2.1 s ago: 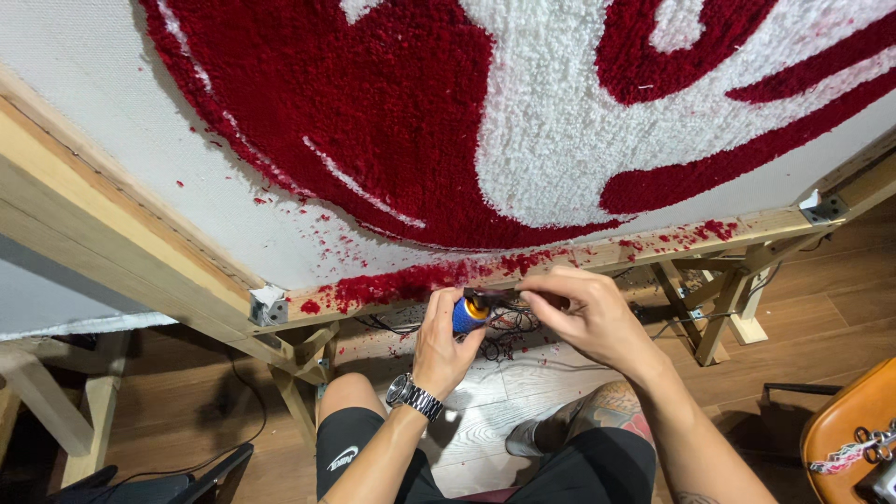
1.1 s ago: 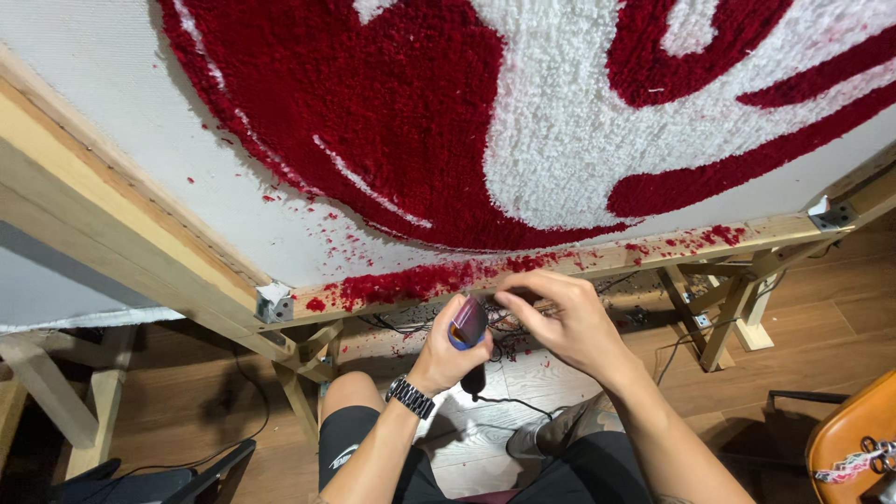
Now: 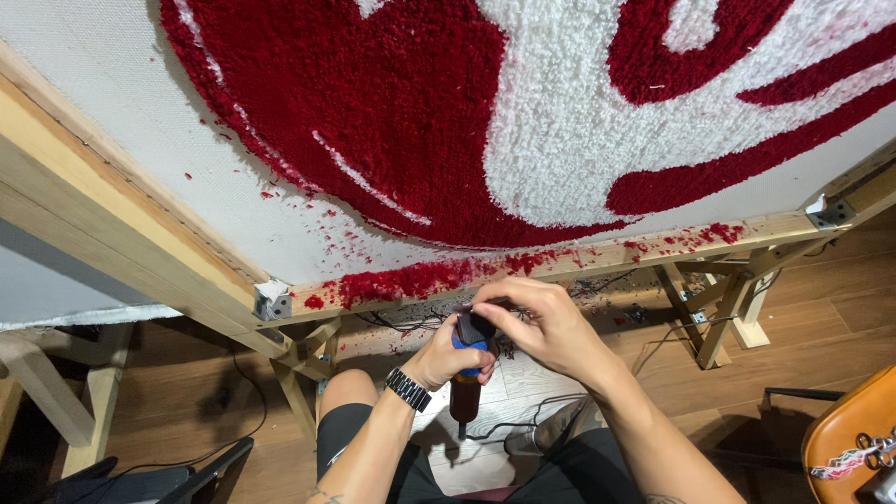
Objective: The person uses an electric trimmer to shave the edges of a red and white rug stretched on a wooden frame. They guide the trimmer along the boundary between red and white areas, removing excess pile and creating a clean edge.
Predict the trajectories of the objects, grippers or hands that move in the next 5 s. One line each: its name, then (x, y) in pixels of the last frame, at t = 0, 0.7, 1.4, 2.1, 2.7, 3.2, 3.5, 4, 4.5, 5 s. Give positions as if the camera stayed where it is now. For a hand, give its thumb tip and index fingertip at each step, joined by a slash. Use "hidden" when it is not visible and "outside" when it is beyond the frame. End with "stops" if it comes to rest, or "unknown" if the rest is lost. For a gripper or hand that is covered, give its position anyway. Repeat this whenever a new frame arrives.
electric trimmer with blue grip: (468, 363) (459, 358) (471, 331) (524, 270) (548, 264) (537, 272) (524, 288) (539, 298) (670, 275) (698, 249)
left hand: (493, 362)/(492, 354) (484, 356)/(479, 361) (468, 312)/(465, 296) (529, 264)/(514, 255) (547, 264)/(537, 240) (527, 264)/(514, 250) (516, 275)/(502, 274) (531, 297)/(529, 287) (522, 315)/(521, 298) (536, 320)/(533, 305)
right hand: (483, 310)/(467, 298) (592, 257)/(585, 260) (528, 287)/(532, 271) (518, 302)/(541, 265) (542, 298)/(569, 250) (533, 311)/(563, 272) (531, 330)/(560, 297) (531, 328)/(544, 296) (661, 295)/(679, 271) (695, 272)/(712, 239)

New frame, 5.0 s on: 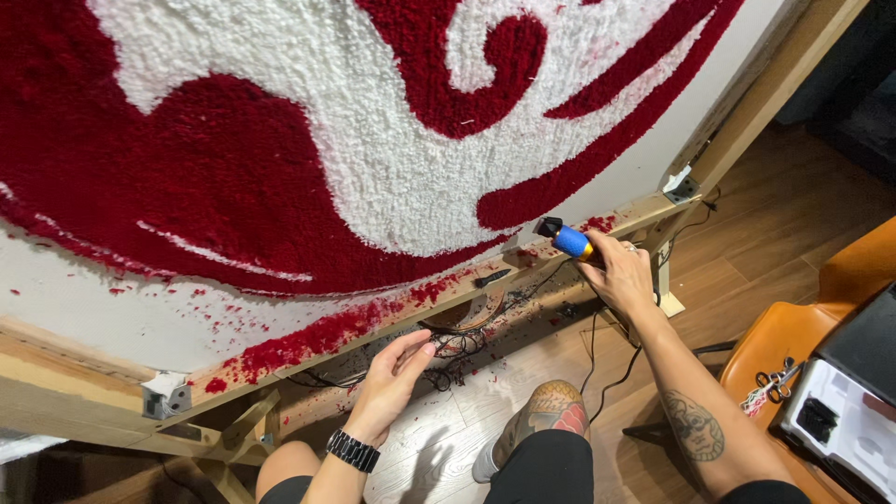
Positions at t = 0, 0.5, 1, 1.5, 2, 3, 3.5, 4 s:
electric trimmer with blue grip: (577, 245) (570, 241) (563, 244) (557, 246) (553, 246) (551, 248) stops
right hand: (580, 266)/(585, 234) (578, 260)/(577, 230) (571, 263)/(573, 229) (564, 266)/(567, 232) (561, 268)/(565, 233) (559, 268)/(560, 234) stops

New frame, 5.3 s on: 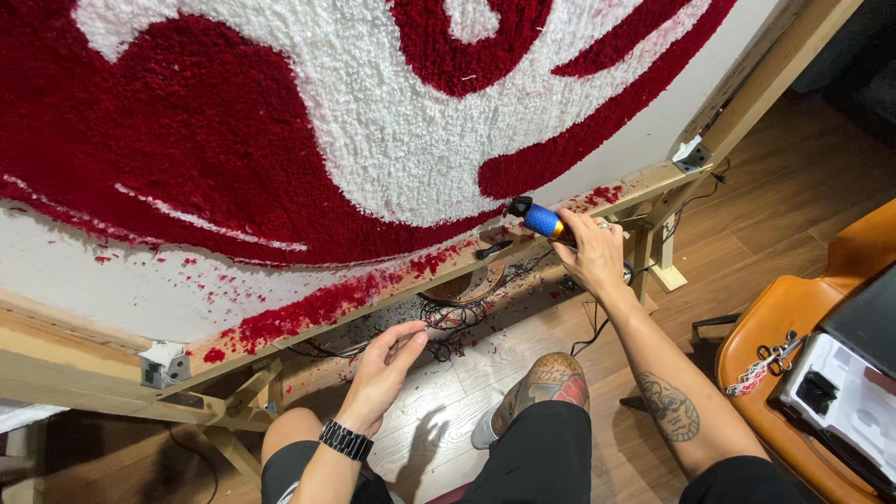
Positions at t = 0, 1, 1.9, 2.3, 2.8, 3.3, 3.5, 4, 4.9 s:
electric trimmer with blue grip: (549, 224) (548, 225) (535, 229) (549, 232) (541, 231) (532, 234) (530, 233) (533, 236) (520, 237)
left hand: (424, 337)/(427, 326) (422, 338)/(428, 328) (423, 340)/(428, 329) (422, 338)/(428, 328) (424, 341)/(429, 330) (423, 342)/(429, 331) (424, 341)/(429, 330) (411, 283)/(404, 245) (381, 273)/(392, 226)
right hand: (556, 245)/(555, 210) (556, 245)/(558, 211) (544, 250)/(544, 217) (555, 253)/(559, 219) (551, 252)/(551, 219) (539, 253)/(542, 221) (538, 254)/(541, 222) (542, 256)/(543, 223) (528, 257)/(529, 225)

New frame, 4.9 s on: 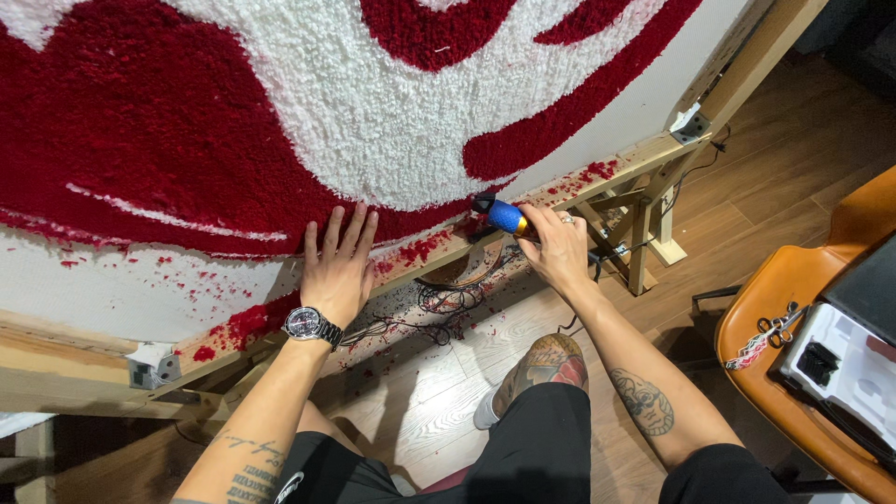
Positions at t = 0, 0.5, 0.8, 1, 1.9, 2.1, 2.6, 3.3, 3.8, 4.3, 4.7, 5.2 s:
electric trimmer with blue grip: (512, 220) (506, 226) (523, 220) (514, 221) (506, 227) (505, 227) (502, 229) (497, 231) (497, 236) (518, 216) (510, 218) (505, 220)
right hand: (521, 240)/(521, 207) (516, 249)/(513, 215) (530, 243)/(531, 208) (524, 243)/(526, 210) (513, 250)/(515, 217) (511, 250)/(514, 217) (509, 250)/(511, 218) (505, 253)/(508, 221) (505, 259)/(507, 227) (525, 240)/(528, 206) (519, 240)/(522, 207) (515, 241)/(516, 208)

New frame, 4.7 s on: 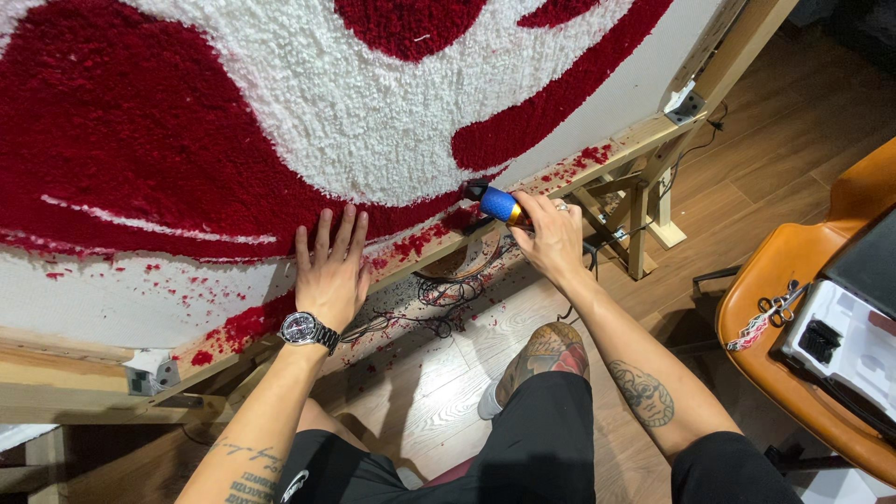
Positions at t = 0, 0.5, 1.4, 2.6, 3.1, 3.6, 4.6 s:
electric trimmer with blue grip: (504, 209) (499, 211) (498, 216) (483, 222) (480, 222) (494, 225) (476, 231)
right hand: (514, 230)/(515, 197) (509, 231)/(510, 198) (507, 239)/(508, 206) (491, 244)/(491, 211) (491, 246)/(490, 210) (503, 248)/(504, 214) (484, 254)/(487, 221)

